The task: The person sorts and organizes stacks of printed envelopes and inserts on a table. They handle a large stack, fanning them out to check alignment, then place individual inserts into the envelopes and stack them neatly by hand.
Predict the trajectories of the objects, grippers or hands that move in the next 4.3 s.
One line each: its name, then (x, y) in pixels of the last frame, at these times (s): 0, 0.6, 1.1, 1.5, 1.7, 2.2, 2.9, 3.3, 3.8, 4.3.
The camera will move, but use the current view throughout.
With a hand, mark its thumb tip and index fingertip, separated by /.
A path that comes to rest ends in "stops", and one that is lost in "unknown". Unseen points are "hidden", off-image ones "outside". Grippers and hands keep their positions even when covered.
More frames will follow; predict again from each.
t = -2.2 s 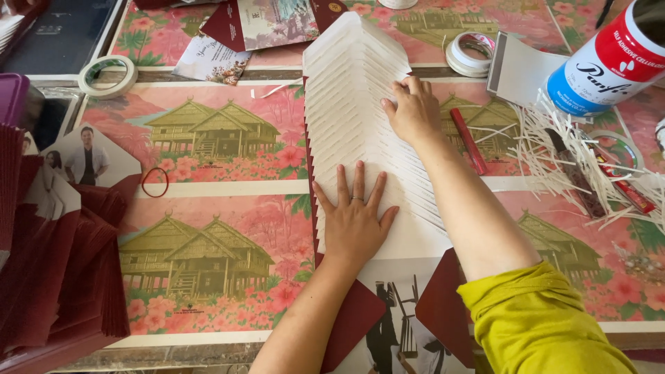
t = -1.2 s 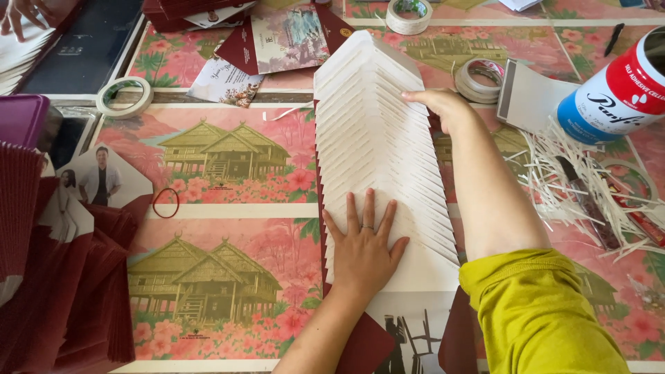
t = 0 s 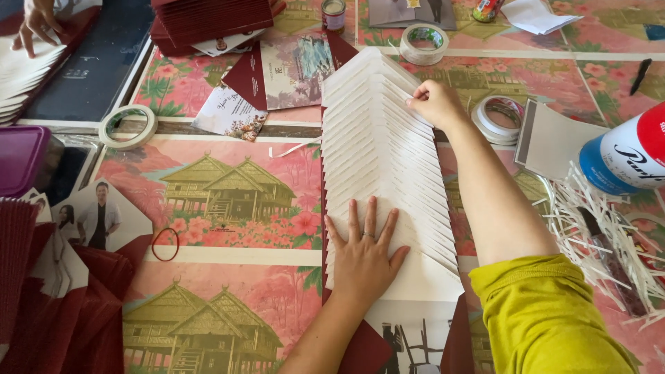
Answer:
small dark knife: (611, 260) (611, 260) (611, 260) (603, 265) (589, 258) (480, 281) (468, 276) (457, 267) (419, 264) (423, 274)
left hand: (408, 247)/(396, 211) (408, 237)/(397, 202) (392, 244)/(401, 246) (455, 296)/(395, 258) (437, 296)/(401, 260) (430, 316)/(407, 265) (437, 309)/(406, 265) (437, 309)/(410, 266) (440, 314)/(437, 286) (436, 318)/(429, 313)
right hand: (410, 104)/(415, 98) (411, 92)/(412, 91) (602, 242)/(608, 253) (598, 272)/(610, 265) (582, 275)/(600, 261) (466, 286)/(470, 280) (450, 275)/(450, 263) (446, 277)/(452, 255) (417, 269)/(418, 250) (365, 236)/(344, 211)

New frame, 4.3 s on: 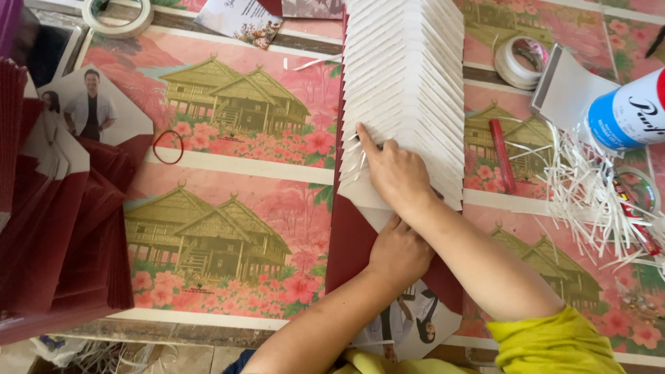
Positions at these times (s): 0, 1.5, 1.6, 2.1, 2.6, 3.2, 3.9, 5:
small dark knife: (434, 193) (434, 80) (431, 66) (426, 52) (497, 118) hidden hidden (589, 181)
bunch of white tape backing strips: (356, 158) (363, 51) (366, 36) (362, 15) (513, 8) (474, 175) (444, 58) (579, 146)
left hand: (439, 235)/(432, 232) (436, 204)/(430, 165) (434, 205)/(430, 165) (435, 204)/(429, 166) (426, 189)/(420, 153) (415, 193)/(411, 155) (414, 193)/(410, 158) (419, 189)/(415, 154)
right hand: (378, 157)/(359, 130) (384, 52)/(363, 27) (384, 33)/(362, 15) (383, 22)/outside (522, 18)/outside (441, 189)/(441, 156) (432, 67)/(433, 48) (579, 184)/(597, 171)

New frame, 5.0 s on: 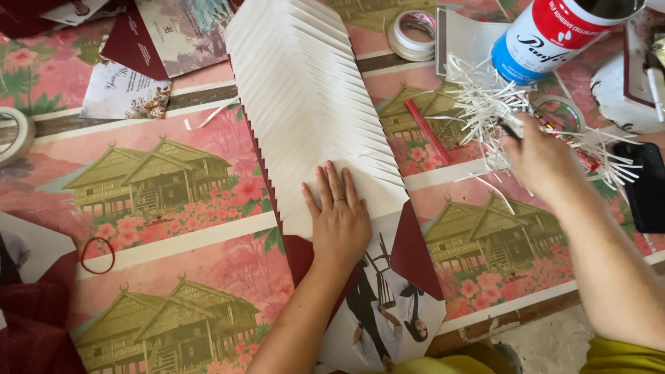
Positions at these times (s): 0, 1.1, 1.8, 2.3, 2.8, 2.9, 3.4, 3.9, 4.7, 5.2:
fanned stack of maroon and white envelopes: (332, 182) (332, 182) (332, 182) (332, 182) (332, 182) (332, 182) (332, 182) (331, 170) (395, 245) (387, 255)
left hand: (362, 199)/(344, 168) (360, 203)/(344, 171) (361, 205)/(345, 173) (361, 202)/(344, 168) (361, 201)/(346, 167) (362, 202)/(345, 167) (362, 202)/(345, 168) (363, 203)/(345, 170) (372, 267)/(392, 252) (376, 271)/(398, 263)
right hand: (505, 137)/(518, 118) (426, 180)/(431, 165) (413, 67)/(407, 65) (345, 40)/(341, 37) (345, 42)/(344, 39) (346, 43)/(341, 42) (355, 27)/(340, 16) (344, 25)/(346, 22) (489, 218)/(498, 207) (378, 352)/(370, 337)

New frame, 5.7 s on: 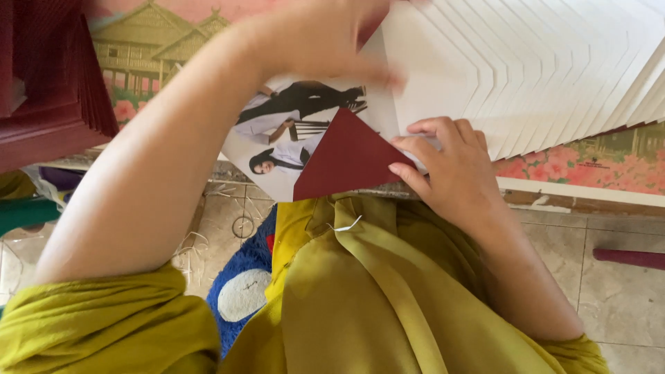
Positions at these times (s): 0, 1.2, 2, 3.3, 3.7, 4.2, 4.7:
fanned stack of maroon and white envelopes: (436, 83) (436, 89) (446, 85) (437, 93) (432, 98) (444, 101) (454, 97)
left hand: (384, 126)/(410, 29) (364, 133)/(370, 69) (365, 140)/(373, 61) (383, 65)/(401, 63) (391, 84)/(400, 81) (387, 73)/(398, 71) (373, 40)/(387, 49)
right hand: (395, 164)/(398, 142) (454, 90)/(470, 71) (502, 51)/(485, 49) (408, 149)/(388, 123) (420, 135)/(408, 119) (502, 72)/(506, 60) (414, 69)/(408, 55)

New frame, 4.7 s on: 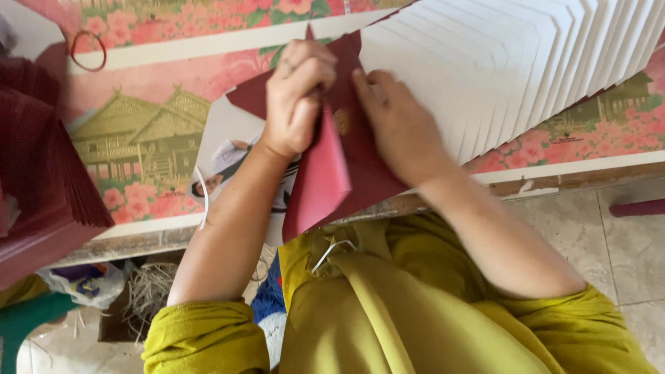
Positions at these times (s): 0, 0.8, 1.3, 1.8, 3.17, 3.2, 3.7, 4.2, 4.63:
fanned stack of maroon and white envelopes: (416, 109) (420, 103) (431, 107) (425, 104) (438, 85) (440, 78) (449, 67) (415, 90) (433, 103)
left hand: (318, 89)/(334, 92) (383, 108)/(373, 100) (336, 89)/(345, 90) (390, 115)/(393, 88) (404, 95)/(408, 81) (405, 94)/(410, 80) (410, 91)/(415, 78) (411, 90)/(407, 82) (424, 100)/(423, 86)
right hand: (368, 98)/(359, 87) (446, 56)/(444, 61) (372, 100)/(358, 81) (459, 58)/(459, 48) (470, 120)/(455, 105) (513, 90)/(497, 73) outside outside outside

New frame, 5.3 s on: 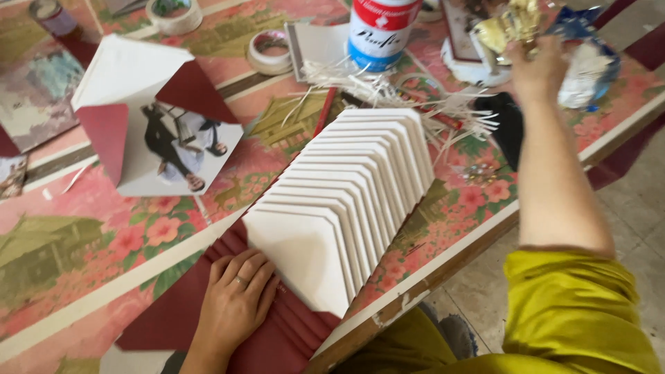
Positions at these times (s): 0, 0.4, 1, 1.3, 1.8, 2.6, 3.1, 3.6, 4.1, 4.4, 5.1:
fanned stack of maroon and white envelopes: (296, 260) (283, 267) (280, 260) (286, 259) (282, 257) (289, 259) (284, 257) (288, 259) (289, 261) (282, 276) (275, 283)
crumpled gold wrapper: (509, 29) (445, 66) (445, 66) (445, 66) (445, 66) hidden hidden hidden hidden hidden hidden
left hand: (278, 275)/(276, 265) (252, 286)/(261, 278) (220, 303)/(237, 292) (282, 285)/(277, 260) (290, 283)/(275, 263) (292, 274)/(286, 249) (292, 276)/(282, 256) (289, 271)/(293, 243) (297, 269)/(294, 257) (291, 282)/(292, 266) (282, 279)/(285, 275)
right hand: (523, 43)/(547, 38) (319, 218)/(314, 213) (277, 275)/(259, 258) (327, 221)/(319, 212) (317, 229)/(307, 222) (333, 212)/(326, 197) (324, 229)/(301, 218) (331, 235)/(311, 237) (423, 192)/(425, 177) (453, 194)/(444, 194) (341, 229)/(338, 213)

